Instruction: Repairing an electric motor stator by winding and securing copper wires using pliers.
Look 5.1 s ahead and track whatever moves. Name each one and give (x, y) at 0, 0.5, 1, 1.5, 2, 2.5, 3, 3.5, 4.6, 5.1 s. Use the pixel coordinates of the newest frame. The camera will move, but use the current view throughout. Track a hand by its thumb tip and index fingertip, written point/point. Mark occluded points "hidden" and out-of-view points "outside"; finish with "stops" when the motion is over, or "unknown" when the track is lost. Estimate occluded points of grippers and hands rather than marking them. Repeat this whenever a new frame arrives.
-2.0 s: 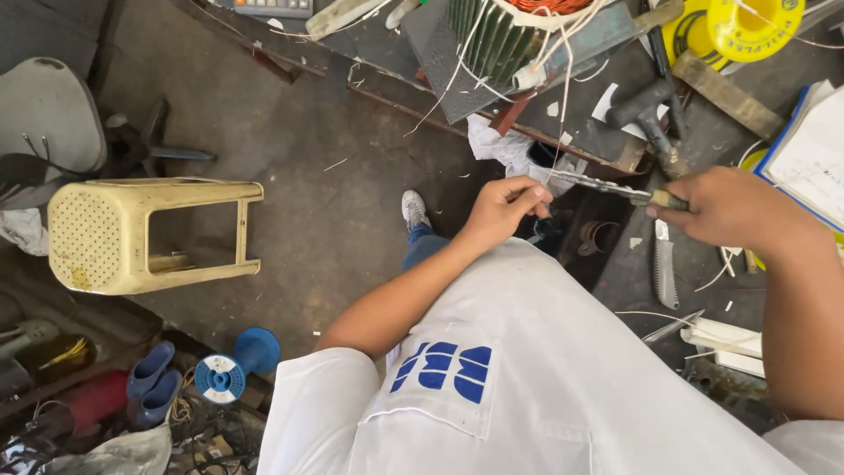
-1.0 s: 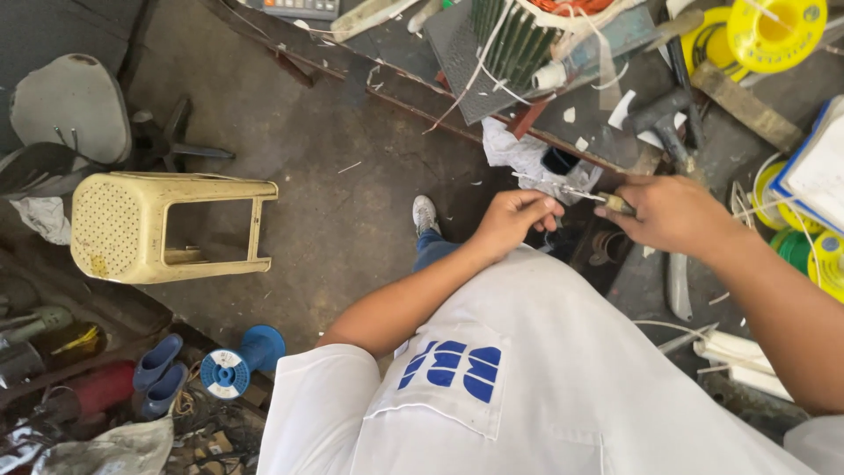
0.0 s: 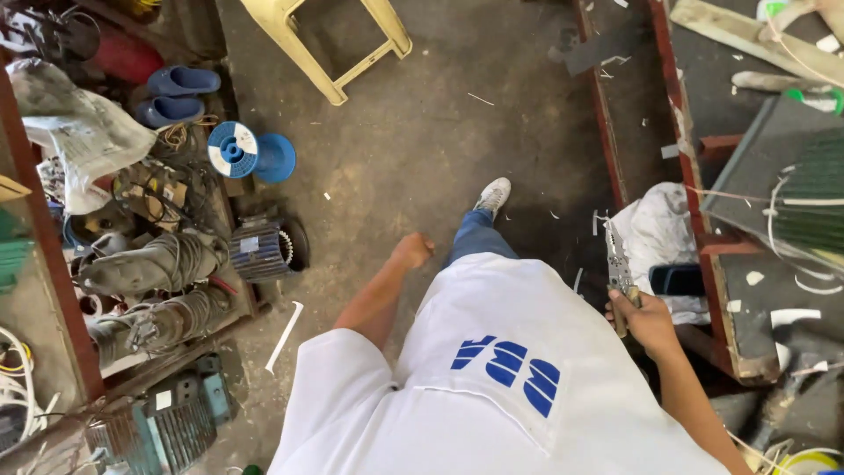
metal wire stripper pliers: (620, 270) (604, 226) (611, 182) (611, 138) (641, 70) outside outside outside (382, 225) (557, 382)
left hand: (438, 250)/(432, 249) (413, 248)/(412, 247) (418, 241)/(417, 240) (439, 254)/(438, 257) (426, 179)/(426, 184) (363, 104)/(372, 110) (357, 66)/(361, 73) outside (561, 189)/(559, 201) outside
right hand: (609, 293)/(610, 309) (597, 239)/(599, 257) (592, 196)/(598, 216) (597, 160)/(603, 175) (615, 95)/(616, 111) outside outside outside (376, 201)/(365, 188) (535, 365)/(518, 368)

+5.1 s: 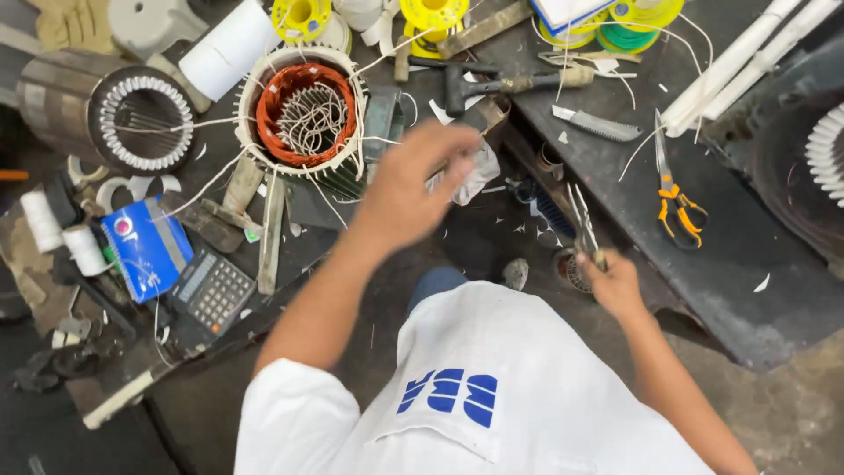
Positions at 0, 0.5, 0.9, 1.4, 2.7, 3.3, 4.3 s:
metal wire stripper pliers: (587, 235) (560, 145) (477, 86) (378, 12) outside outside outside
left hand: (470, 162)/(482, 141) (410, 165)/(415, 142) (318, 105)/(319, 77) (300, 108)/(303, 94) (319, 80)/(320, 71) (320, 98)/(319, 87) outside
right hand: (580, 260)/(590, 273) (569, 171)/(590, 187) (484, 112)/(506, 124) (390, 31)/(419, 39) outside outside outside

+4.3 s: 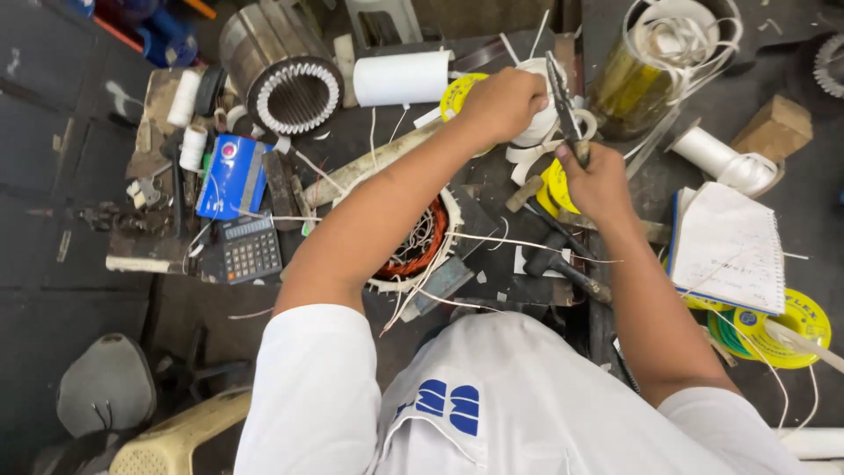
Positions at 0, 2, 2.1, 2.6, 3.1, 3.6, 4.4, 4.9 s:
metal wire stripper pliers: (566, 115) (589, 179) stops
green motor stator with copper windings and white leads: (419, 240) (419, 240) (419, 240) (404, 226) (387, 232) (377, 233) stops
right hand: (561, 146)/(583, 174) (520, 211)/(517, 195) (490, 230)/(485, 197) (452, 246)/(455, 194) (425, 314)/(442, 279) (421, 336)/(436, 296) (447, 383)/(442, 368) (400, 393)/(393, 377)

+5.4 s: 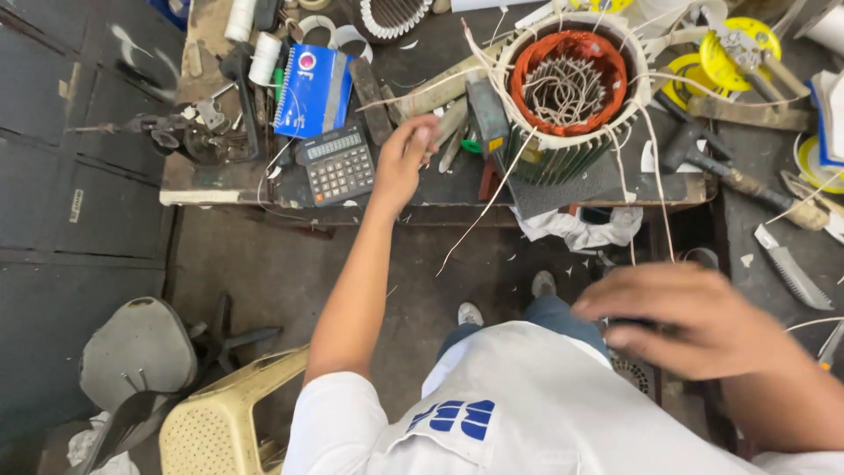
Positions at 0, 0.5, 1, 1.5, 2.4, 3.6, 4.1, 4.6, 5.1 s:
left hand: (425, 127)/(439, 122) (486, 63)/(489, 49) (490, 66)/(494, 47) (491, 59)/(494, 42) (502, 76)/(491, 23) (453, 229)/(452, 219) (452, 333)/(450, 331) (429, 264)/(431, 261) (423, 273)/(426, 269)
right hand: (611, 336)/(581, 312) (718, 149)/(702, 139) (681, 101)/(664, 88) (627, 107)/(612, 89) (609, 115)/(595, 95) (625, 105)/(617, 93) (634, 100)/(624, 92) (603, 82)/(592, 79) (472, 23)/(479, 42)

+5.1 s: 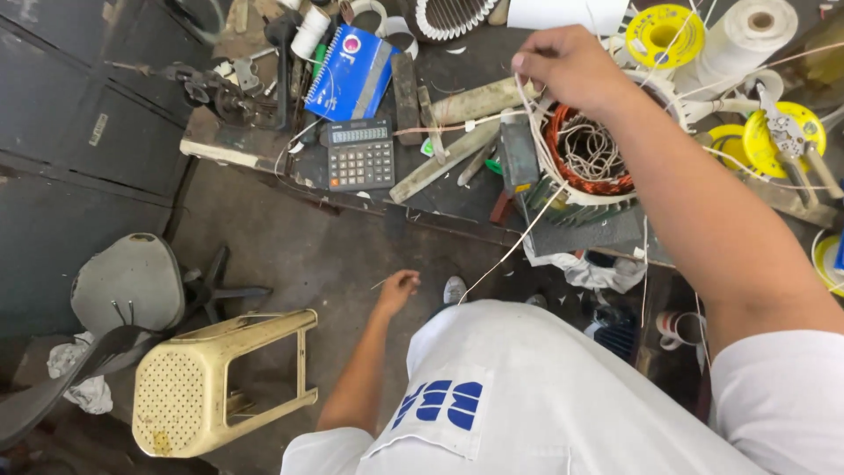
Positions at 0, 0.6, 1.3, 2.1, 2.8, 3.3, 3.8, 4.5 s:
left hand: (417, 278)/(421, 275) (405, 271)/(410, 270) (435, 298)/(441, 299) (479, 301)/(477, 300) (465, 250)/(468, 249) (491, 241)/(504, 252) (570, 255)/(581, 252) (452, 184)/(457, 177)
right hand: (517, 61)/(520, 81) (549, 59)/(550, 56) (799, 365)/(798, 356) outside (836, 334)/(839, 328) (829, 334)/(839, 329) (767, 281)/(769, 266) (708, 104)/(699, 96)

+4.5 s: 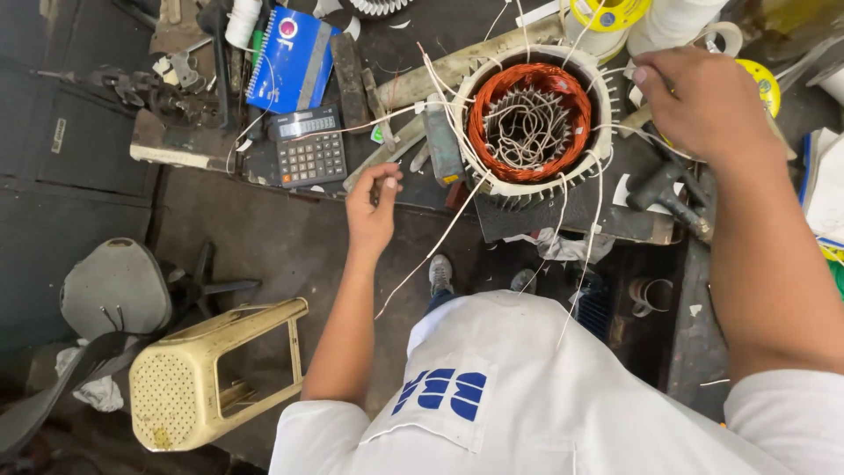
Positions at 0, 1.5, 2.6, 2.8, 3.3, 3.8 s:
left hand: (390, 178)/(397, 169) (428, 231)/(430, 206) (442, 355)/(449, 350) (445, 342)/(445, 335) (553, 282)/(561, 270) (648, 300)/(643, 273)
right hand: (644, 74)/(639, 64) (765, 306)/(762, 300) (746, 228)/(761, 215) (749, 220)/(747, 213) (714, 248)/(709, 247) (687, 276)/(676, 272)

